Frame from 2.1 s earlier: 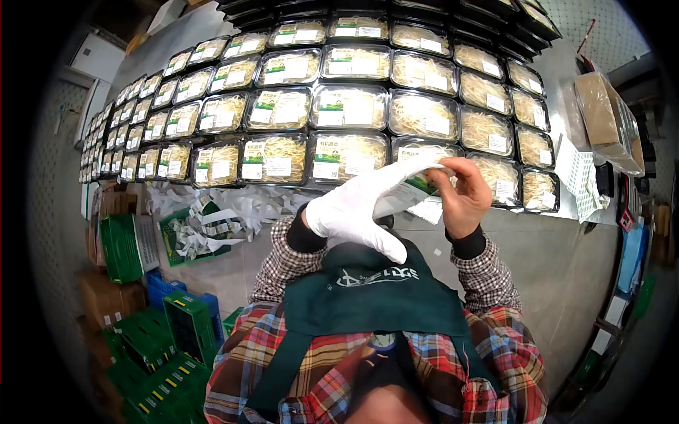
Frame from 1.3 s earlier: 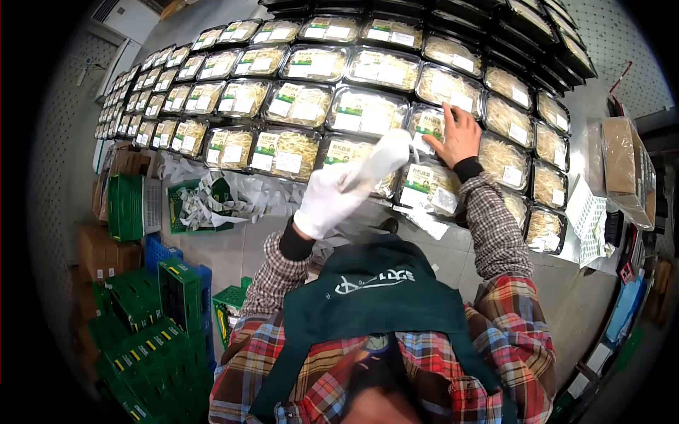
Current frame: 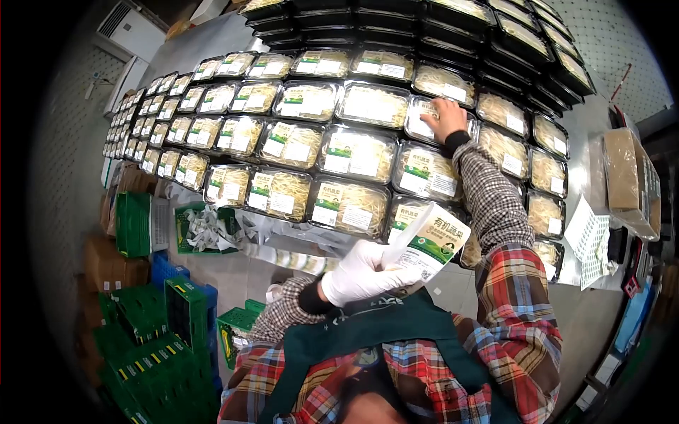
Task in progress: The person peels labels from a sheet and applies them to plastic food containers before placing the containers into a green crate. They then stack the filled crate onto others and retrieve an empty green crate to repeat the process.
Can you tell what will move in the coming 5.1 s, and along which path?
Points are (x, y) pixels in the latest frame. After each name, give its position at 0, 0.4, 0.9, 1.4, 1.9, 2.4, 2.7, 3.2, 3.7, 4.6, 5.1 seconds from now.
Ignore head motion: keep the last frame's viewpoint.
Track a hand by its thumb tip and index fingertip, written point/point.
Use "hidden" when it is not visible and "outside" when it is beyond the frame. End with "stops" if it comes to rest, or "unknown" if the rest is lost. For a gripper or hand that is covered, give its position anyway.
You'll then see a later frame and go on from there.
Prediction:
long strip of green and white labels: (426, 244) (398, 183) (404, 189) (389, 179) (460, 252) (470, 196) (497, 212) (473, 235) (488, 253) (479, 280) (439, 288)
green and white product label: hidden (404, 173) (430, 71) (429, 80) stops
green and white product label: hidden hidden hidden (393, 173) (511, 97) (495, 109) stops
left hand: (413, 275)/(417, 267) (409, 189)/(408, 170) (397, 214)/(398, 206) (390, 198)/(387, 176) (448, 254)/(444, 251) (459, 207)/(451, 192) (502, 198)/(492, 197) (468, 260)/(464, 253) (490, 251)/(487, 243) (474, 285)/(475, 268) (426, 311)/(428, 298)
right hand: (423, 114)/(435, 102) (417, 181)/(414, 168) (440, 61)/(445, 62) (405, 167)/(397, 154) (519, 90)/(520, 89) (505, 162)/(493, 143) (513, 199)/(514, 193) (492, 150)/(503, 127) (510, 251)/(514, 246) (498, 284)/(505, 279) (481, 251)/(497, 233)

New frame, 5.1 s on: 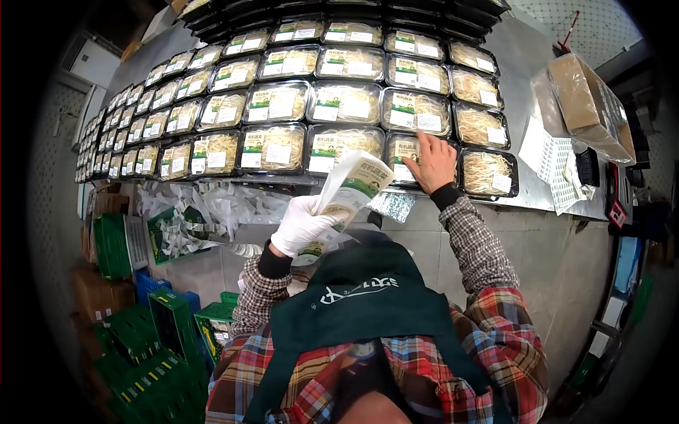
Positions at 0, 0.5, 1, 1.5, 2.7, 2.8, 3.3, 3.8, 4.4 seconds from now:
long strip of green and white labels: (352, 189) (422, 191) (449, 193) (487, 174) (470, 120) (453, 137) (417, 103) (418, 131) (437, 134)
green and white product label: hidden hidden hidden hidden (495, 100) (506, 67) (472, 82) stops
left hand: (343, 215)/(344, 204) (416, 206)/(422, 189) (438, 213)/(433, 204) (497, 182)/(492, 169) (467, 149)/(460, 140) (453, 152)/(448, 147) (428, 123)/(419, 115) (413, 147)/(412, 129) (434, 119)/(423, 125)
right hand: (405, 159)/(418, 139) (432, 200)/(437, 191) (491, 162)/(496, 156) (494, 180)/(497, 170) (509, 97)/(506, 94) (509, 65)/(504, 64) (443, 132)/(429, 115) (422, 142)/(421, 135) (445, 126)/(444, 118)

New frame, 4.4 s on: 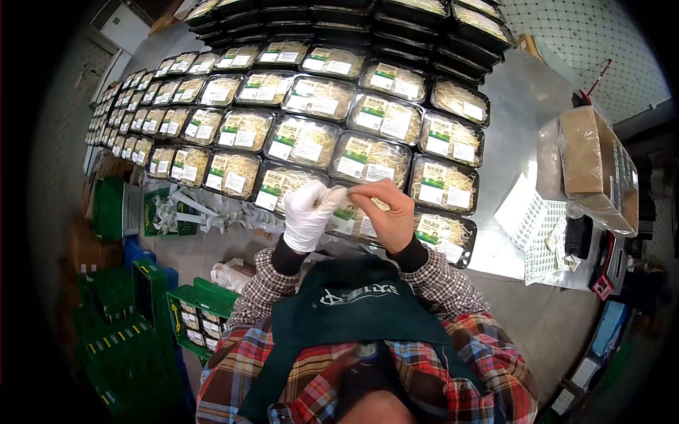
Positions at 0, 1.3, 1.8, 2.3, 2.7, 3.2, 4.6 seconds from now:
long strip of green and white labels: (343, 209) (230, 256) (177, 328) (150, 394) (162, 341) (162, 293) hidden
left hand: (342, 192)/(331, 196) (231, 261)/(227, 252) (131, 326)/(135, 326) (110, 401)/(116, 407) (132, 399)/(135, 399) (154, 287)/(157, 284) unknown
right hand: (355, 201)/(355, 192) (240, 257)/(238, 251) (213, 311)/(223, 309) (207, 276)/(228, 285) (174, 281)/(178, 277) (161, 277)/(166, 277) unknown

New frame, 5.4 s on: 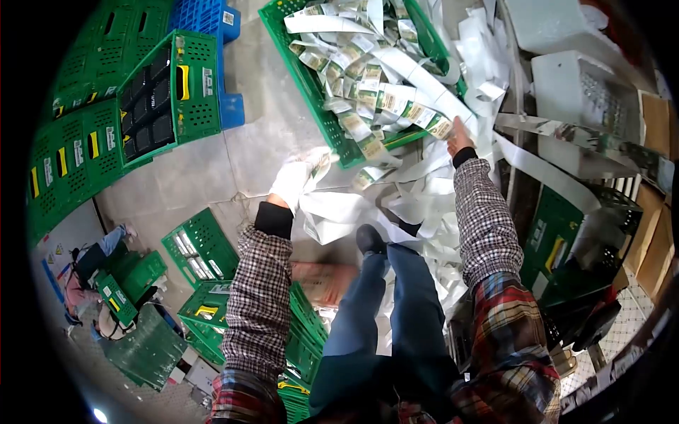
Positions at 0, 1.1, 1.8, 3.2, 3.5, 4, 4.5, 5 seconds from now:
long strip of green and white labels: (324, 175) (345, 164) outside outside outside (484, 415) hidden hidden
green crate of label strips: (366, 74) (365, 84) (361, 401) hidden hidden hidden hidden hidden
left hand: (322, 155)/(327, 151) (324, 158)/(324, 153) outside outside outside (503, 413)/(512, 403) outside/(518, 422) outside
right hand: (455, 119)/(450, 134) (444, 72)/(450, 65) (445, 423)/(459, 409) (475, 413)/(487, 408) outside outside outside outside

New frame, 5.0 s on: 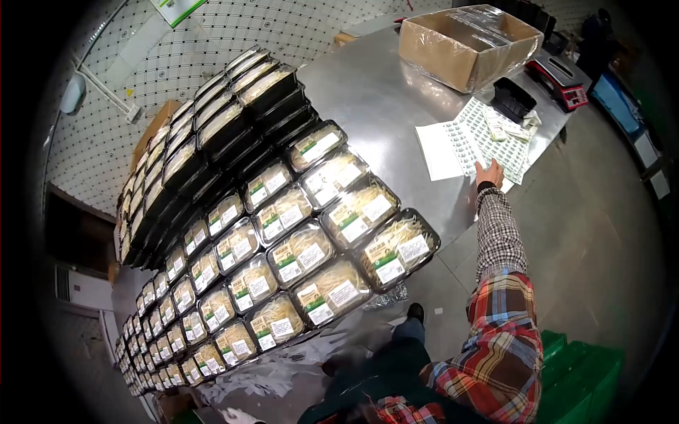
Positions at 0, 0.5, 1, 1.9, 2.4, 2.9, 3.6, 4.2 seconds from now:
white sheet of small green stickers: (450, 149) (397, 251) (335, 298) (308, 395) (304, 343) (299, 342) (296, 284) (275, 257)
left hand: (235, 385)/(230, 385) (355, 268)/(293, 180) (291, 302)/(275, 274) (311, 351)/(310, 341) (266, 323)/(263, 306) (267, 323)/(267, 325) (252, 281)/(256, 278) (238, 264)/(242, 261)
right hand: (479, 166)/(490, 165) (457, 204)/(456, 203) (410, 252)/(411, 248) (391, 230)/(395, 228) (395, 259)/(397, 260) (360, 301)/(369, 294) (363, 195)/(364, 172) (341, 161)/(346, 159)

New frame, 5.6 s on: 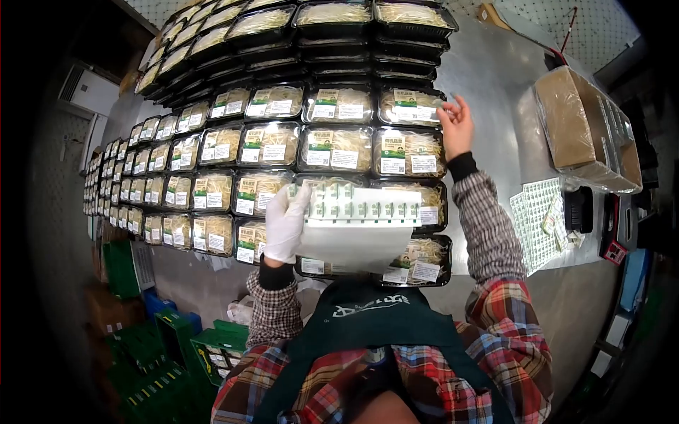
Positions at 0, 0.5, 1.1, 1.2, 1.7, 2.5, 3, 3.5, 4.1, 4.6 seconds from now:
white sheet of small green stickers: (359, 220) (293, 231) (231, 217) (232, 225) (234, 273) (225, 308) (208, 294) (196, 309) (164, 240) (173, 218)
left hand: (306, 187)/(310, 195) (233, 217)/(239, 210) (205, 200)/(213, 188) (208, 203)/(215, 193) (220, 246)/(231, 247) (199, 289)/(203, 282) (193, 277)/(197, 271) (187, 292)/(193, 281) (147, 232)/(148, 221) (155, 211)/(156, 205)
right hand: (437, 113)/(451, 96) (373, 94)/(386, 79) (350, 144)/(357, 144) (347, 141)/(355, 133) (242, 262)/(227, 256) (343, 256)/(352, 242) (268, 244)/(275, 239) (247, 212)/(251, 208) (279, 139)/(287, 141) (199, 199)/(204, 199)

